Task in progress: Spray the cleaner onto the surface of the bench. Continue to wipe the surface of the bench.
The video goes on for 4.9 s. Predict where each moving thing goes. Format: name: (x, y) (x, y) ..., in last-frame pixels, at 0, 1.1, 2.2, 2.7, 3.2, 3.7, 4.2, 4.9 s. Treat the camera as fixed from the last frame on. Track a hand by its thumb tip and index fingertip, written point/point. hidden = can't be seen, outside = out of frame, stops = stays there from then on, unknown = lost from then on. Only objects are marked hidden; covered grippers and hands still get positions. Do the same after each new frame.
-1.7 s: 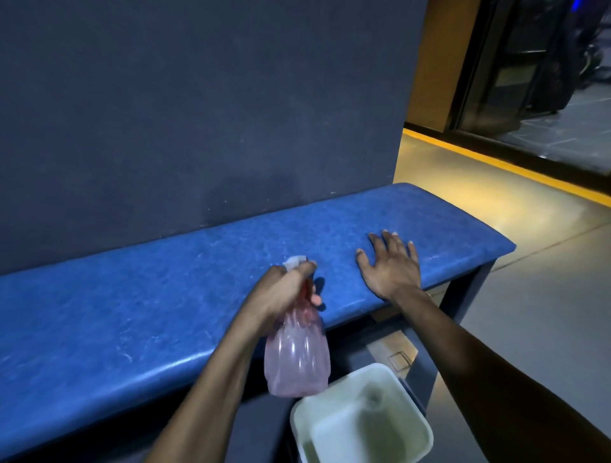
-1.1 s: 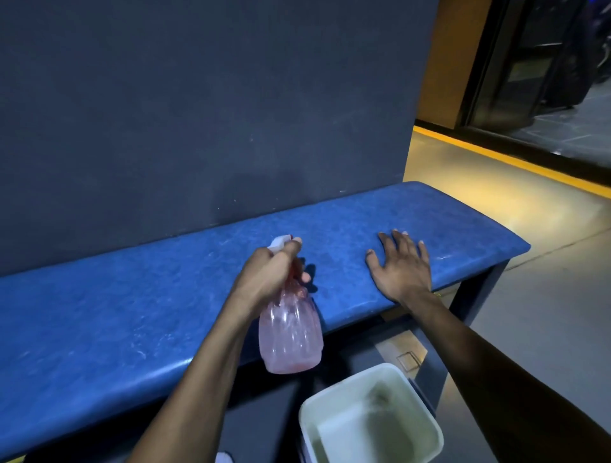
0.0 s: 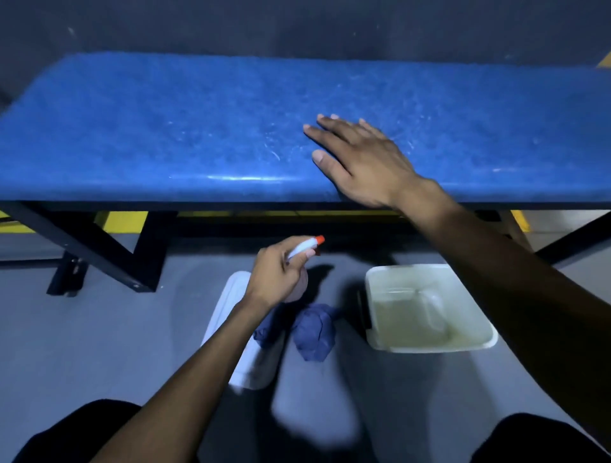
pink spray bottle: (297, 278) (312, 259) stops
balled-up blue cloth: (314, 332) (320, 319) (125, 48) (109, 36) (101, 43) (108, 45) (88, 49) (137, 44)
left hand: (311, 250)/(315, 239) (320, 346)/(325, 317) (181, 88)/(164, 66) (153, 65)/(140, 68) (150, 73)/(141, 70) (162, 82)/(151, 76) (135, 87)/(127, 80) (187, 98)/(185, 76)
right hand: (319, 153)/(311, 127) (321, 146)/(313, 121) (218, 138)/(216, 105) (223, 141)/(219, 106) (223, 140)/(221, 110) stops

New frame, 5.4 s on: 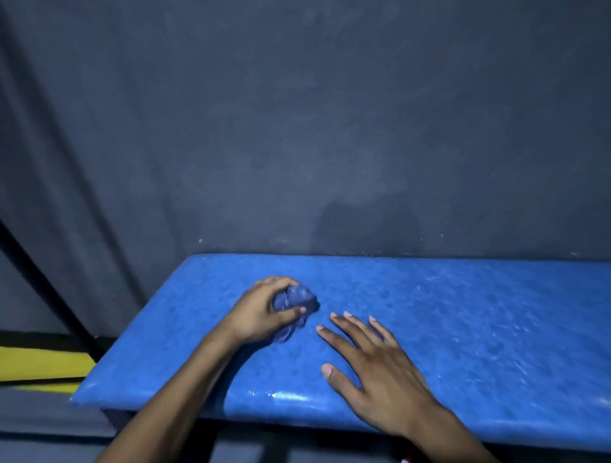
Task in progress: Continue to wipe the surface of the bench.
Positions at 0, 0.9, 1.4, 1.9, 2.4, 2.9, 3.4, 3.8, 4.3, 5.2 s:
balled-up blue cloth: (294, 305) (302, 328) (417, 297) (435, 322) (451, 325) (466, 339) (469, 350) (487, 313) (491, 306) (505, 308)
left hand: (303, 313)/(298, 296) (310, 343)/(318, 315) (431, 304)/(413, 276) (447, 333)/(435, 311) (455, 332)/(449, 310) (475, 348)/(470, 322) (478, 362)/(474, 335) (496, 327)/(487, 302) (506, 322)/(481, 296) (519, 315)/(507, 286)
right hand: (326, 368)/(321, 327) (419, 342)/(404, 307) (538, 358)/(508, 319) (537, 358)/(511, 318) (534, 358)/(509, 318) (527, 358)/(507, 324) (528, 359)/(511, 323) (528, 358)/(515, 321) (534, 356)/(518, 320) (575, 334)/(563, 305)

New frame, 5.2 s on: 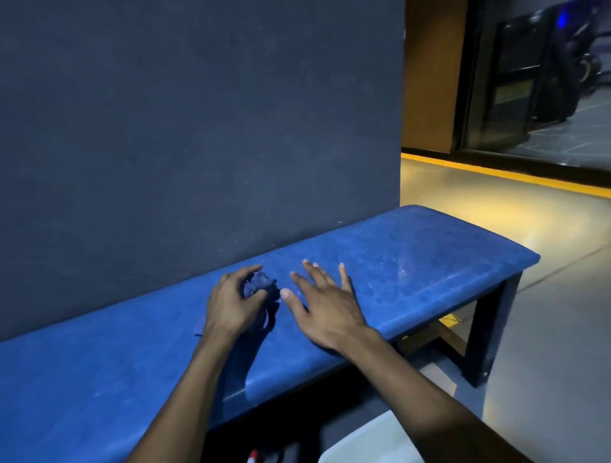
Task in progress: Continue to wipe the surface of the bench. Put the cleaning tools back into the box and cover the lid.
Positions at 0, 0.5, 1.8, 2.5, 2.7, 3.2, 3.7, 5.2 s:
balled-up blue cloth: (258, 289) (337, 262) (328, 258) (362, 282) (320, 287) (345, 293) (362, 277) outside
left hand: (263, 292)/(260, 270) (345, 267)/(338, 252) (335, 263)/(325, 248) (361, 295)/(362, 277) (322, 296)/(325, 279) (346, 302)/(346, 284) (365, 287)/(360, 270) outside
right hand: (287, 292)/(295, 270) (390, 269)/(396, 251) (390, 269)/(393, 251) (390, 270)/(392, 253) (390, 270)/(392, 253) (390, 269)/(392, 252) (392, 270)/(393, 252) outside

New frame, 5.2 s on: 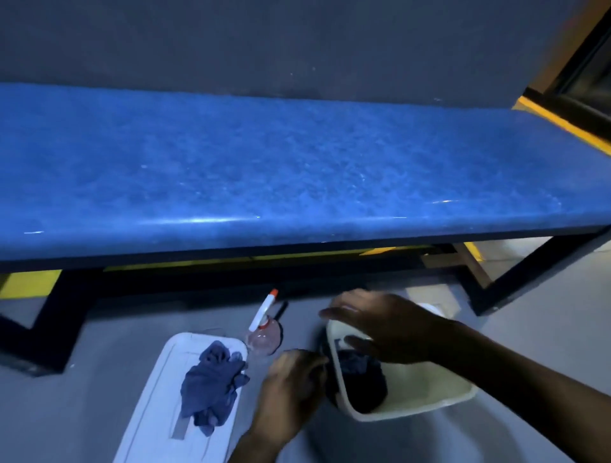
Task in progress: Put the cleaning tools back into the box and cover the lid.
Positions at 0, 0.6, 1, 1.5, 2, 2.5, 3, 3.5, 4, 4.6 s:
pink spray bottle: (264, 331) (264, 336) (377, 344) (393, 371) (391, 373) (391, 373) (391, 373) (391, 373) hidden hidden
loose blue cloth: (213, 385) (225, 376) (225, 374) (243, 366) (385, 344) (358, 351) (358, 351) (358, 351) hidden hidden
white plastic box lid: (180, 410) (180, 410) (180, 410) (180, 410) (180, 410) (180, 410) (190, 409) (233, 360) (392, 348) (397, 356)
left hand: (318, 379)/(326, 360) (226, 388)/(218, 366) (231, 385)/(225, 366) (243, 368)/(238, 359) (393, 344)/(387, 338) (197, 388)/(182, 387) outside (173, 411)/(138, 393) (343, 345)/(318, 324) (351, 344)/(316, 329)
right hand: (348, 335)/(327, 311) (279, 313)/(271, 311) (416, 315)/(422, 331) (413, 339)/(416, 331) (438, 314)/(436, 314) (329, 290)/(325, 290) (223, 360)/(227, 335) (285, 312)/(285, 305) (449, 338)/(456, 334) (449, 352)/(459, 330)

